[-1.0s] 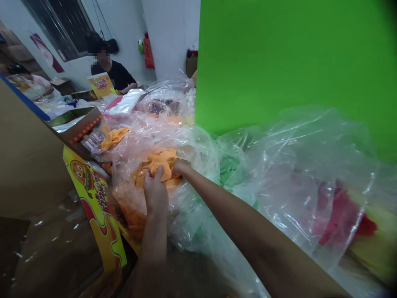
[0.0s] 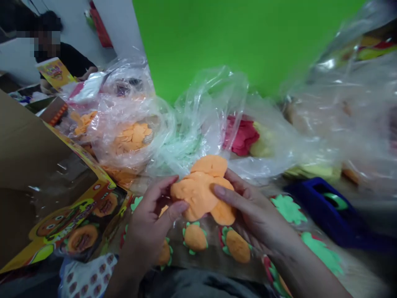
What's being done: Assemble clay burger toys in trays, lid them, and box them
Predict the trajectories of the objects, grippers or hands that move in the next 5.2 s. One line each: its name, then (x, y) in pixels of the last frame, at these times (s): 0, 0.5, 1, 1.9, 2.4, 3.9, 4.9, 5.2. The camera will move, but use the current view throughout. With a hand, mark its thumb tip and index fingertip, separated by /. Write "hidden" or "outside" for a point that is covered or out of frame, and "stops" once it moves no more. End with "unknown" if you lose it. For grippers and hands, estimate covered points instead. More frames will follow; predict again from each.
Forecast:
stack of orange clay discs: (214, 186) outside outside outside outside (271, 252) (207, 217) (188, 226)
orange clay disc: (189, 197) (239, 193) (285, 204) (283, 204) stops
orange clay disc: hidden hidden hidden (309, 228) (311, 247) (315, 251) stops
left hand: (185, 202)/(176, 182) (251, 190)/(253, 187) (330, 206)/(330, 208) (374, 248)/(372, 232) (375, 244)/(376, 251) (245, 236)/(256, 217) (130, 208)/(131, 203) (145, 209)/(148, 200)
right hand: (211, 188)/(200, 169) outside outside outside outside (285, 255)/(251, 225) (205, 218)/(204, 214) (187, 238)/(180, 217)

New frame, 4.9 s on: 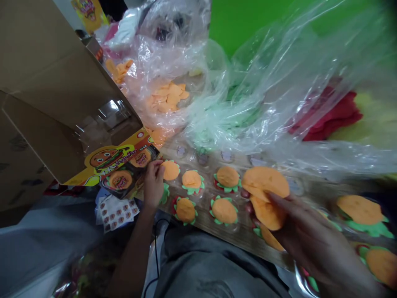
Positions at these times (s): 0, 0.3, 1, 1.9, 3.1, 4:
stack of orange clay discs: (265, 195) (243, 197) (229, 191) (168, 93) hidden hidden
orange clay disc: (169, 170) (182, 167) (169, 167) stops
left hand: (161, 167)/(162, 163) (181, 170)/(183, 162) (168, 166)/(167, 160) (152, 185)/(157, 182) (152, 194)/(151, 195) (146, 192)/(146, 190)
right hand: (265, 195)/(258, 190) (245, 209)/(231, 186) (233, 188)/(221, 179) (176, 89)/(178, 77) (167, 202)/(160, 200) (163, 206)/(161, 206)

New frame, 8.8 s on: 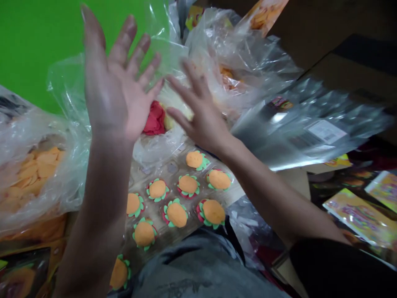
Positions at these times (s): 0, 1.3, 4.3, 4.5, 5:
left hand: (107, 61)/(145, 51) (199, 175)/(203, 169) unknown
right hand: (167, 107)/(166, 74) (226, 211)/(223, 196) (231, 169)/(225, 164) (234, 178)/(226, 171) (243, 169)/(232, 162)

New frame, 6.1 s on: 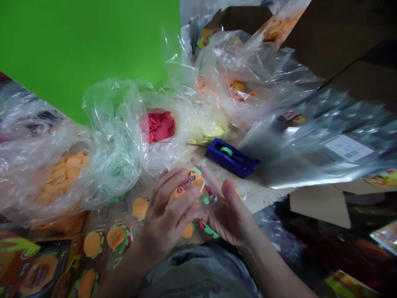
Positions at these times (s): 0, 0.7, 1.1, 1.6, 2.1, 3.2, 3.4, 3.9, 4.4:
clay burger in clear clamshell: (189, 186) (183, 201) (180, 218) (177, 267) (178, 286) (184, 279) (184, 286) (181, 287) (190, 287)
left hand: (193, 201)/(198, 191) (153, 196)/(159, 180) (154, 207)/(162, 200) (166, 241)/(175, 246) (171, 261)/(177, 270) (163, 261)/(167, 267) (167, 258)/(172, 267) (167, 262)/(173, 265) (168, 262)/(172, 266)
right hand: (221, 176)/(190, 159) (200, 186)/(187, 169) (194, 198)/(186, 196) (181, 254)/(180, 252) (177, 275)/(183, 275) (196, 281)/(202, 280) (189, 278)/(192, 271) (183, 276)/(184, 268) (192, 264)/(190, 262)

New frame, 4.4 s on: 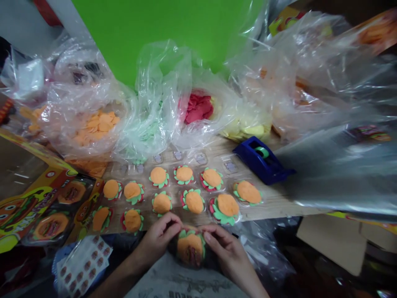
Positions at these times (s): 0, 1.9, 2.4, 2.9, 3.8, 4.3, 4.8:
clay burger in clear clamshell: (190, 248) hidden (176, 121) stops
clay burger in clear clamshell: (248, 193) (248, 193) (248, 193) (259, 181) (220, 184) (217, 183) (206, 184)
left hand: (181, 221)/(181, 227) (227, 1)/(222, 1) (232, 158)/(232, 158) (260, 138)/(266, 131) (204, 181)/(213, 137) (206, 200)/(225, 169) unknown
right hand: (204, 230)/(199, 229) (270, 3)/(203, 32) (300, 194)/(293, 191) (304, 197)/(283, 180) (238, 204)/(237, 162) (225, 202)/(231, 163) (238, 195)/(222, 161)

